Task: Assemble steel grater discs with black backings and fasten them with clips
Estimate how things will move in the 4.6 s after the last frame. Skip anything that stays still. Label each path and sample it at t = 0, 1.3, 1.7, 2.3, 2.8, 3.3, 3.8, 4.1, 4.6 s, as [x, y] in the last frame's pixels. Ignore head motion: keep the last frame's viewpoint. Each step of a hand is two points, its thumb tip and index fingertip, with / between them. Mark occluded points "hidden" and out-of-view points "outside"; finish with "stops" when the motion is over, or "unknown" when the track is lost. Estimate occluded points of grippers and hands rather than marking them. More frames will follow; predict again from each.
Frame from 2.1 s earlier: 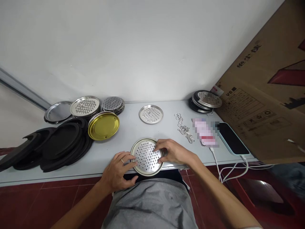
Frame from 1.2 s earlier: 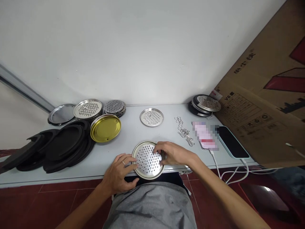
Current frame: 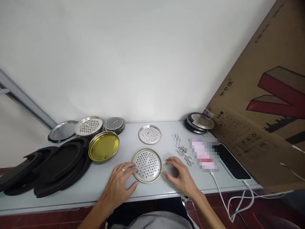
perforated steel disc with pale gold rim: [147, 165] [149, 167] hidden hidden hidden hidden [158, 169] [157, 168] [156, 168]
red and green lid with gold inside: [104, 146] [131, 154] [148, 166] [148, 165] [149, 169] [150, 172] [144, 168] [117, 150] [101, 143]
left hand: [134, 181]/[137, 171] [115, 152]/[116, 151] [136, 157]/[136, 160] [137, 156]/[137, 156] [139, 161]/[139, 158] [138, 164]/[138, 159] [132, 159]/[131, 157] [102, 156]/[99, 152] [103, 154]/[103, 154]
right hand: [165, 171]/[165, 165] [172, 164]/[172, 156] [158, 170]/[160, 156] [158, 164]/[160, 155] [157, 168]/[159, 161] [160, 172]/[160, 161] [163, 167]/[162, 161] [167, 167]/[168, 159] [165, 168]/[166, 159]

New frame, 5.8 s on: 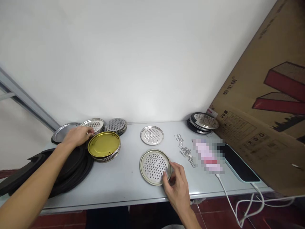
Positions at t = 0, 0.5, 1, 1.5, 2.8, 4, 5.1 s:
large steel grater disc: [92, 125] [105, 110] [156, 163] [155, 164] [160, 164] [165, 164] [163, 172]
black round backing: [67, 163] [67, 163] [67, 163] [67, 163] [67, 163] [66, 158] [114, 164]
left hand: [92, 134]/[93, 134] [90, 114]/[91, 113] [145, 157]/[145, 154] [145, 160]/[145, 156] [139, 171]/[136, 157] [80, 143]/[83, 143] [108, 151]/[107, 149]
right hand: [167, 172]/[168, 162] [166, 171]/[169, 162] [170, 168]/[171, 160] [166, 166]/[168, 159] [169, 165]/[168, 164] [173, 163]/[172, 159] [175, 170]/[174, 165]

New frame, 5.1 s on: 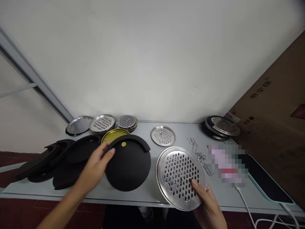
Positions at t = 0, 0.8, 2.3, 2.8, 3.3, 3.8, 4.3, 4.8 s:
large steel grater disc: [181, 179] [173, 181] hidden hidden hidden hidden hidden hidden
black round backing: [127, 163] [167, 175] [160, 174] [155, 173] stops
small metal snap clip: hidden hidden [209, 170] [205, 171] [205, 175] [209, 181] [208, 180] [189, 185]
small metal ring: hidden hidden hidden hidden hidden [195, 152] [195, 162] [175, 180]
left hand: [123, 149]/[120, 146] [159, 176]/[153, 161] [155, 177]/[158, 158] [149, 180]/[154, 167] [174, 168]/[177, 164] [195, 153]/[193, 151] [191, 159]/[191, 162] [171, 177]/[174, 179]
right hand: [193, 177]/[189, 171] [180, 179]/[184, 165] [191, 176]/[192, 171] [207, 173]/[204, 171] [209, 178]/[206, 175] [214, 184]/[212, 185] [209, 181]/[211, 188] [187, 183]/[182, 186]

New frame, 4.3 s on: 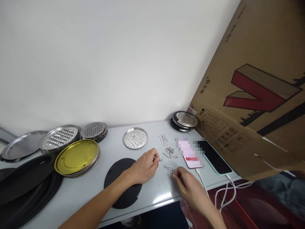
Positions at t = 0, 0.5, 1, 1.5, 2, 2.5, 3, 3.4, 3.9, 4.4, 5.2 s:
small metal snap clip: [172, 174] [142, 190] [140, 195] [140, 191] [149, 195] [152, 196] [153, 197] [149, 211] [146, 219] [145, 226] [144, 203]
small metal ring: [160, 160] [137, 186] [132, 183] [140, 190] [146, 201] [150, 203] [150, 199] [148, 212] [145, 219] [146, 227] [143, 204]
left hand: [157, 157]/[157, 161] [133, 184]/[136, 185] [128, 182]/[132, 183] [138, 194]/[139, 199] [144, 203]/[148, 206] [148, 203]/[151, 207] [147, 202]/[149, 207] [142, 212]/[145, 217] [139, 217]/[142, 223] [139, 222]/[144, 227] [141, 203]/[145, 205]
right hand: [174, 174]/[175, 181] [144, 187]/[141, 191] [142, 195]/[145, 197] [141, 190]/[140, 191] [149, 193]/[147, 200] [153, 194]/[150, 203] [154, 197]/[152, 203] [152, 202]/[149, 212] [150, 212]/[147, 226] [147, 220]/outside [144, 199]/[143, 214]

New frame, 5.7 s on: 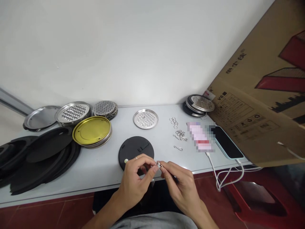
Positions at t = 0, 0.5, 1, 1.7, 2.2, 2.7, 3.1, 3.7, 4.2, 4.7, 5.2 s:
black round backing: [136, 155] [136, 155] [136, 155] [136, 155] [136, 155] [136, 155] [136, 155] [138, 157] [137, 163] stops
small metal snap clip: [162, 167] [159, 173] [160, 174] [160, 172] [162, 170] [158, 168] [155, 166] [149, 142] [146, 144] stops
small metal ring: [158, 165] [155, 173] [155, 177] [156, 174] [160, 173] [156, 168] [153, 164] [147, 140] [144, 142] stops
left hand: [157, 166]/[157, 169] [151, 178]/[153, 183] [150, 179]/[155, 182] [151, 174]/[156, 177] [153, 179]/[159, 175] [156, 165]/[161, 166] [148, 158]/[153, 163] [142, 154]/[143, 139] [142, 157]/[141, 143] [141, 153]/[146, 142] [142, 151]/[146, 143]
right hand: [161, 169]/[153, 167] [157, 173]/[153, 180] [155, 173]/[155, 182] [158, 169]/[160, 179] [165, 163]/[165, 170] [156, 168]/[156, 170] [158, 166]/[154, 169] [151, 142]/[147, 141] [150, 145]/[144, 143] [150, 146]/[144, 144] [150, 146]/[145, 147]

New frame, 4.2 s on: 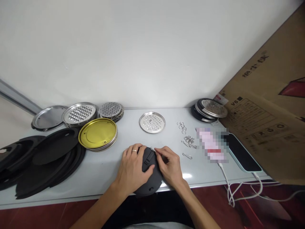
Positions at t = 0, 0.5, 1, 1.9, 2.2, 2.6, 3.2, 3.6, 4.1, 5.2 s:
large steel grater disc: hidden hidden hidden hidden hidden hidden [221, 126] [224, 104] [220, 102] [220, 102]
black round backing: [144, 170] [145, 171] [145, 171] [144, 174] [145, 173] [144, 172] [228, 121] [223, 106] [220, 103] [220, 103]
left hand: [149, 164]/[149, 148] [148, 159]/[153, 148] [149, 158]/[153, 149] [151, 157]/[153, 155] [150, 157]/[154, 150] [135, 170]/[134, 152] [133, 159]/[136, 152] [137, 161]/[139, 155] [135, 165]/[138, 159] [97, 143]/[101, 140]
right hand: [158, 152]/[151, 149] [158, 152]/[151, 150] [158, 153]/[152, 153] [159, 155]/[154, 154] [162, 148]/[161, 147] [158, 204]/[152, 176] [218, 130]/[211, 132] [220, 107]/[221, 113] unknown

